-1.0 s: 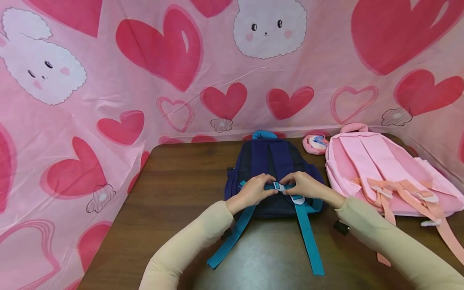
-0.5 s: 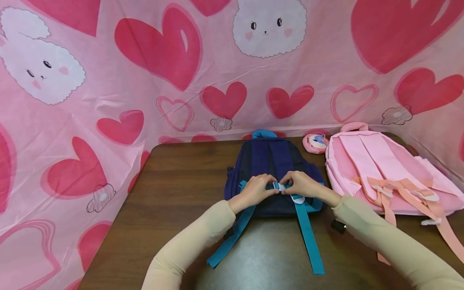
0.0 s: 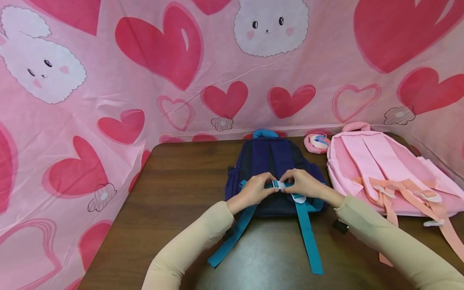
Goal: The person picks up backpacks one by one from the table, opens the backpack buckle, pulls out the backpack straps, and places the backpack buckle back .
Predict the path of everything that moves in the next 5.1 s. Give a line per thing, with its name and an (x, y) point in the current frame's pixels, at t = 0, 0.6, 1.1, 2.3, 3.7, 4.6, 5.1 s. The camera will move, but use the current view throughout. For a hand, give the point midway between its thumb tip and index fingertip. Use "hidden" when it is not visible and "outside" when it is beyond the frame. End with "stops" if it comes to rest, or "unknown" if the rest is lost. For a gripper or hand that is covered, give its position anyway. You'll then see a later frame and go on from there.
white plastic buckle clip: (278, 184) (275, 179) (273, 178) (265, 175) stops
teal backpack chest strap: (269, 185) (266, 182) (264, 181) (259, 179) (266, 178) stops
left hand: (278, 187) (275, 183) (274, 181) (265, 179) (259, 177) stops
right hand: (282, 189) (279, 184) (278, 182) (284, 185) (273, 177) stops

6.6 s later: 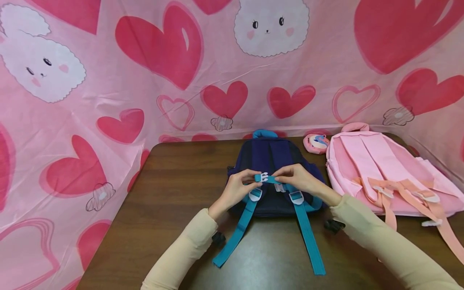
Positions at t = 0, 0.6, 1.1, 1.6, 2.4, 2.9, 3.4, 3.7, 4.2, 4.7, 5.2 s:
white plastic buckle clip: (264, 177) (266, 178) (267, 177) (267, 178) (268, 181) (269, 180) (270, 181) (270, 181) (272, 184) (271, 183) (270, 181)
left hand: (261, 180) (263, 182) (265, 181) (264, 181) (266, 184) (267, 184) (268, 185) (268, 185) (269, 186) (267, 183) (266, 182)

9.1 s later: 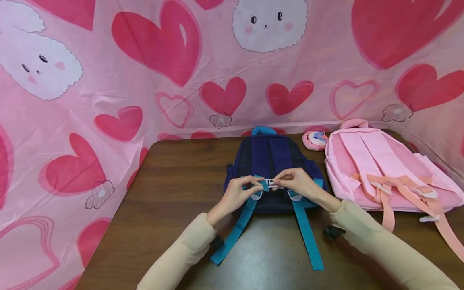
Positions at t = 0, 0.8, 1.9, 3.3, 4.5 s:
white plastic buckle clip: (271, 184) (272, 186) (274, 188) (273, 187) (275, 192)
teal backpack chest strap: (265, 186) (264, 192) (274, 205) (276, 203) (279, 202)
left hand: (262, 190) (264, 202) (266, 202) (270, 186) (272, 187)
right hand: (275, 183) (277, 185) (280, 188) stops

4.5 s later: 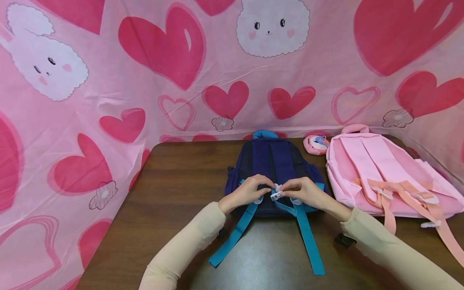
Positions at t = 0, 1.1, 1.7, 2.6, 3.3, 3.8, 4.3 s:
teal backpack chest strap: (280, 205) (281, 204) (273, 198) (270, 194) (269, 193) (268, 192) hidden
left hand: (273, 190) (272, 193) (268, 188) (266, 185) stops

